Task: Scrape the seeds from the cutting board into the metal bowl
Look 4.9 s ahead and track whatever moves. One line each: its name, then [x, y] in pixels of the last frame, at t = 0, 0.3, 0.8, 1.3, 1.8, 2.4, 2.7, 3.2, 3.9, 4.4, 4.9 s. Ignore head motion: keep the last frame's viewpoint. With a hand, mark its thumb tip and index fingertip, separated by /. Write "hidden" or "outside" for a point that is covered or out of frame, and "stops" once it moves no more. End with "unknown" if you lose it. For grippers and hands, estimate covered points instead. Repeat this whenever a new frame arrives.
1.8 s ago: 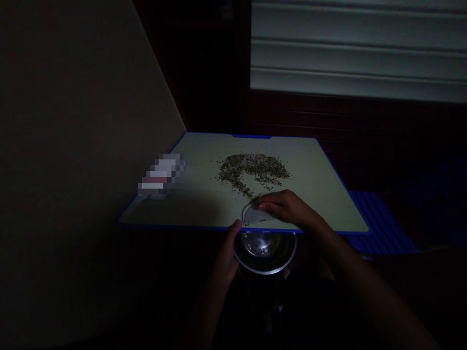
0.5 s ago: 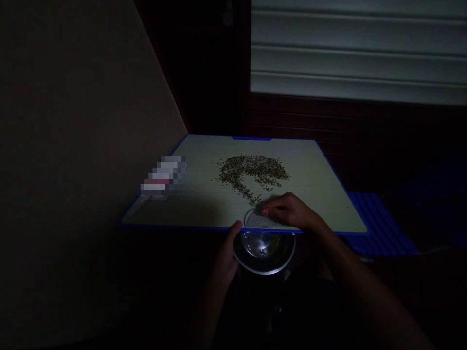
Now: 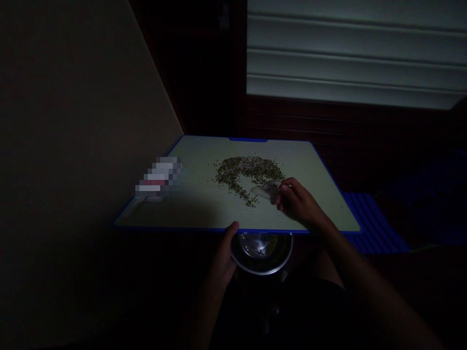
clear plastic scraper: [269, 192] [269, 195] [266, 198] [265, 196] [266, 198] [267, 200] [268, 200] [267, 200] [266, 204] [271, 206] [269, 217]
right hand: [283, 189]/[279, 193] [279, 193]/[276, 193] [277, 196]/[273, 196] [276, 196]/[270, 196] [276, 197]/[272, 196] [278, 197]/[273, 196] [279, 196]/[275, 196] [278, 198]/[273, 197] [276, 204]/[270, 203] [281, 204]/[281, 209] [279, 213]/[283, 219]

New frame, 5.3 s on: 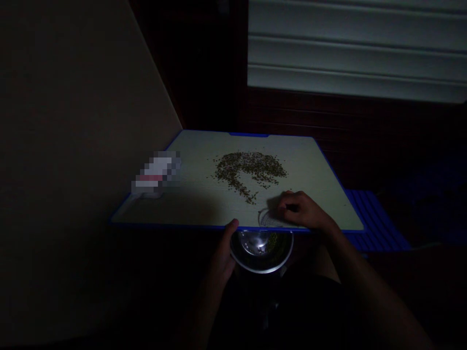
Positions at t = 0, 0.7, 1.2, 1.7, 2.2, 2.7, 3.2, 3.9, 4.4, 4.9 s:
clear plastic scraper: [269, 216] [272, 208] [268, 204] [263, 215] [260, 215] [260, 197] [252, 202] [253, 215] [255, 217] [263, 197]
right hand: [279, 212]/[284, 218] [282, 205]/[285, 212] [278, 203]/[280, 210] [273, 214]/[270, 216] [269, 214]/[260, 207] [271, 196]/[265, 194] [262, 201]/[256, 200] [262, 212]/[255, 212] [263, 216]/[260, 218] [272, 197]/[271, 199]

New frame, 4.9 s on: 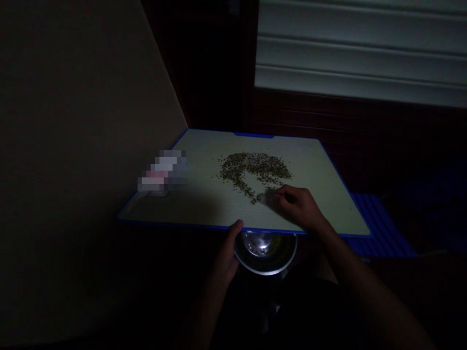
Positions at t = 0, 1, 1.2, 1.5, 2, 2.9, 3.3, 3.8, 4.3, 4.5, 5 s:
clear plastic scraper: [267, 198] [265, 195] [263, 195] [258, 200] [259, 204] [254, 209] [252, 215] [253, 217] [254, 222] [256, 223] [267, 199]
right hand: [276, 199]/[276, 201] [274, 196]/[268, 194] [272, 197]/[265, 194] [269, 204]/[260, 202] [272, 206]/[264, 205] [267, 214]/[260, 213] [264, 219]/[258, 217] [264, 219]/[258, 219] [265, 219]/[260, 221] [266, 220]/[263, 223] [283, 197]/[280, 199]

